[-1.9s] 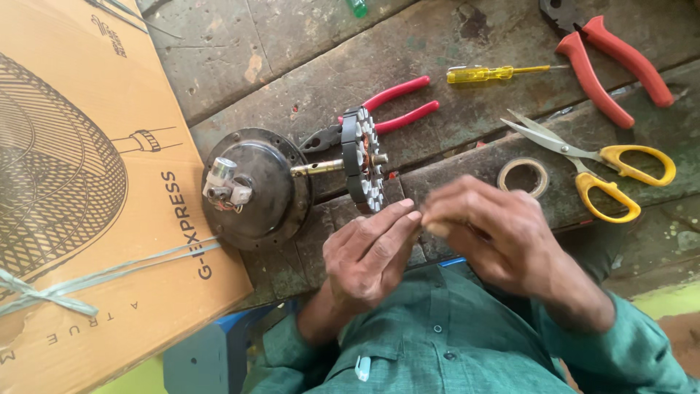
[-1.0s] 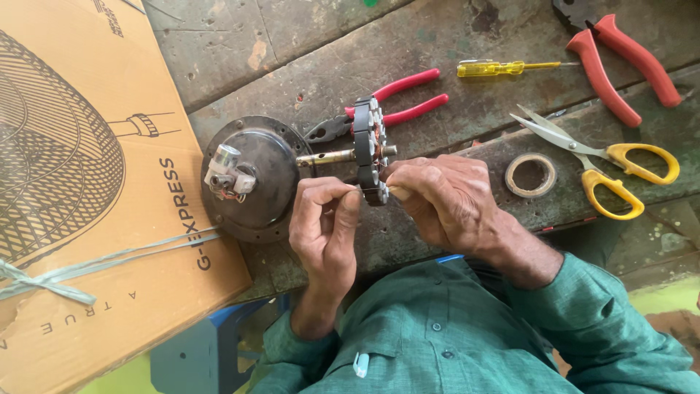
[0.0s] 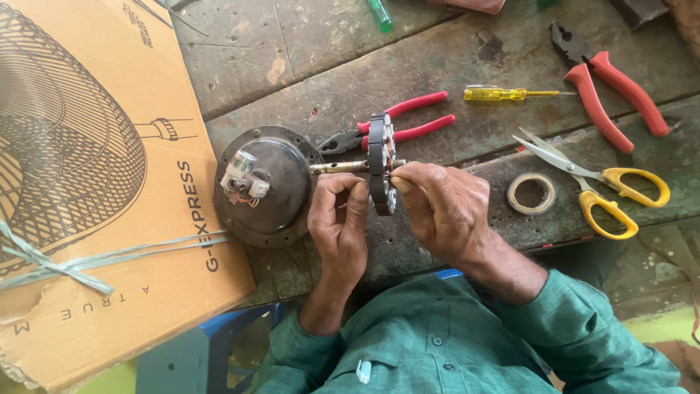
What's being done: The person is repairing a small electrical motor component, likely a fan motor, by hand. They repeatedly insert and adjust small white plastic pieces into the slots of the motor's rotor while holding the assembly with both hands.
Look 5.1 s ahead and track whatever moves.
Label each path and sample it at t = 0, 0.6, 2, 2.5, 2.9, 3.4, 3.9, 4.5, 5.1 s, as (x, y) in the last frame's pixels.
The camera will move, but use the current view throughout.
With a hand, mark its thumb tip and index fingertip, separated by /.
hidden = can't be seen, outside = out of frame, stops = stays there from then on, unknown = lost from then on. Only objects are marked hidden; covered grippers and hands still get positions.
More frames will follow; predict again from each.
thin copper winding wire: (381, 178) (381, 177) (436, 186) (441, 224) (445, 226) (449, 244) (442, 259) (458, 282) hidden
left hand: (363, 187)/(360, 185) (364, 183)/(364, 180) (358, 179)/(358, 162) (360, 184)/(360, 158) (362, 179)/(356, 158) (436, 238)/(435, 220) (436, 250)/(435, 236) (431, 253)/(435, 238) (428, 249)/(435, 242)
right hand: (394, 179)/(403, 171) (397, 178)/(404, 170) (479, 189)/(481, 185) (494, 261)/(486, 243) (494, 254)/(490, 238) (471, 253)/(468, 242) (461, 278)/(461, 271) (478, 315)/(472, 308) (536, 247)/(537, 247)

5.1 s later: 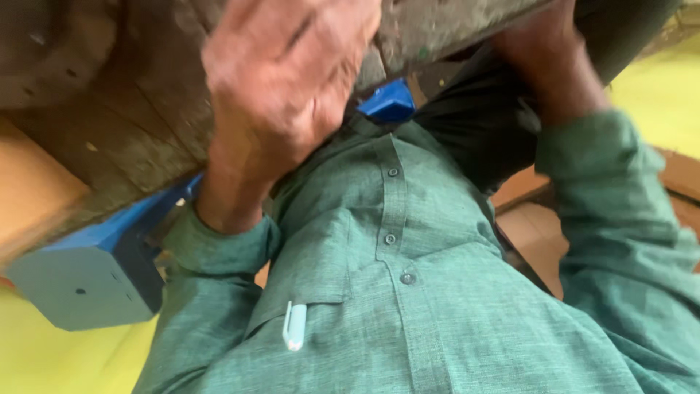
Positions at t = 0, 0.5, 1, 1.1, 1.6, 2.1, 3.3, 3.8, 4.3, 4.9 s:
left hand: (358, 32)/(372, 4) outside outside outside (358, 46)/outside (367, 93)/(394, 28) outside outside outside outside
right hand: (495, 31)/(495, 32) (441, 22)/(425, 14) (610, 113)/(579, 76) (645, 137)/(617, 90) outside outside unknown

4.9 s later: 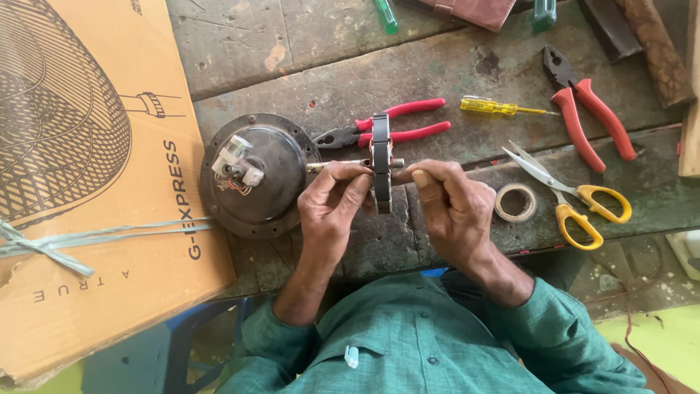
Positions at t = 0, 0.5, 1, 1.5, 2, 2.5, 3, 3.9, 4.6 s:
thin copper winding wire: (394, 172) (433, 168) (439, 167) (447, 170) (444, 184) (444, 220) (400, 197) (379, 173) (406, 171)
left hand: (365, 182)/(367, 174) (363, 176)/(363, 167) (358, 176)/(362, 158) (359, 178)/(365, 159) (360, 180)/(360, 166) (428, 227)/(429, 202) (398, 218)/(395, 206) (356, 181)/(360, 175) (363, 176)/(362, 172)
right hand: (418, 173)/(417, 169) (473, 155)/(474, 158) (481, 163)/(485, 162) (493, 171)/(496, 169) (488, 196)/(490, 190) (462, 220)/(463, 214) (406, 195)/(411, 186) (403, 172)/(406, 167) (437, 162)/(434, 162)

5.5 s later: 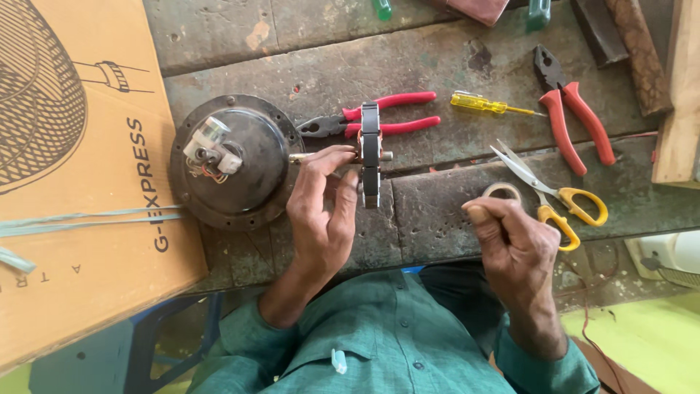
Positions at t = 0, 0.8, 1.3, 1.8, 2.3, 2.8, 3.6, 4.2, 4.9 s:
thin copper winding wire: (427, 192) (405, 205) (375, 183) (375, 173) (379, 163) (408, 163) (427, 168) (439, 163) (456, 157)
left hand: (350, 174)/(348, 157) (409, 222)/(406, 212) (357, 194)/(359, 186) (351, 180)/(355, 173) (350, 170)/(354, 165) (351, 169)/(354, 164) (350, 167)/(352, 161) (355, 167)/(367, 149) (360, 185)/(367, 149)
right hand: (473, 209)/(475, 203) (406, 189)/(406, 184) (399, 176)/(405, 170) (403, 170)/(406, 165) (406, 164)/(407, 158) (443, 159)/(445, 157) (476, 171)/(480, 172) (505, 167)/(510, 163) (512, 160)/(515, 156)

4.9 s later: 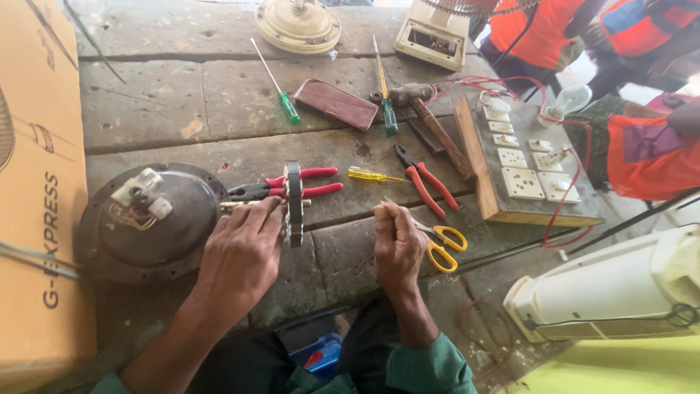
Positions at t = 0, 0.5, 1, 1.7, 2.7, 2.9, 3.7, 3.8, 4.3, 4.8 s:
thin copper winding wire: (345, 209) (328, 213) (324, 213) (321, 210) (347, 228) (349, 245) (326, 241) (328, 243) (301, 225) (299, 217)
left hand: (278, 235)/(282, 205) (268, 241)/(275, 211) (262, 257)/(267, 221) (249, 242)/(252, 204) (331, 266)/(329, 237) (336, 272)/(332, 227) (340, 274)/(335, 253) (334, 272)/(329, 256) (281, 233)/(281, 228) (277, 225)/(277, 222)
right hand: (380, 210)/(382, 209) (374, 208)/(374, 208) (372, 213)/(371, 216) (366, 214)/(366, 215) (362, 223)/(366, 227) (365, 247)/(366, 246) (330, 232)/(328, 227) (327, 234)/(327, 226) (320, 222)/(324, 215) (317, 215)/(320, 211)

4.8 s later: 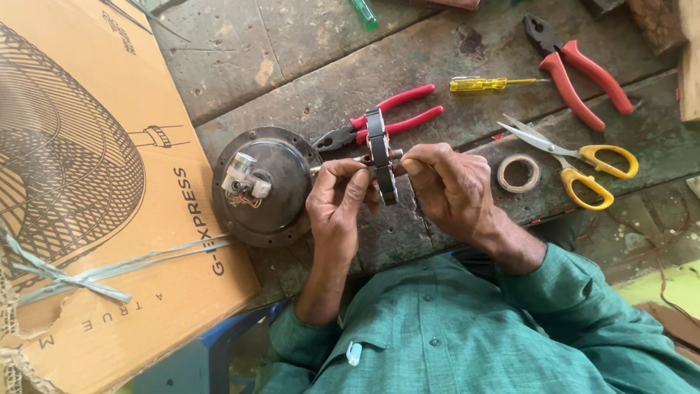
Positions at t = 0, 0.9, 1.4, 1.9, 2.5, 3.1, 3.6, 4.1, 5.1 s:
thin copper winding wire: (386, 164) (418, 146) (432, 138) (439, 151) (453, 226) (385, 186) (377, 173) (381, 159) (413, 149)
left hand: (362, 175)/(362, 170) (366, 167)/(367, 161) (357, 165)/(360, 144) (360, 169)/(360, 146) (430, 218)/(430, 200) (369, 201)/(371, 194) (354, 184)/(357, 177) (356, 171)/(359, 165) (365, 164)/(364, 160)
right hand: (407, 162)/(411, 157) (449, 136)/(456, 135) (469, 126)/(477, 124) (487, 155)/(489, 147) (497, 249)/(485, 231) (405, 183)/(405, 175) (400, 172)/(401, 161) (405, 159)/(407, 153) (441, 140)/(445, 137)

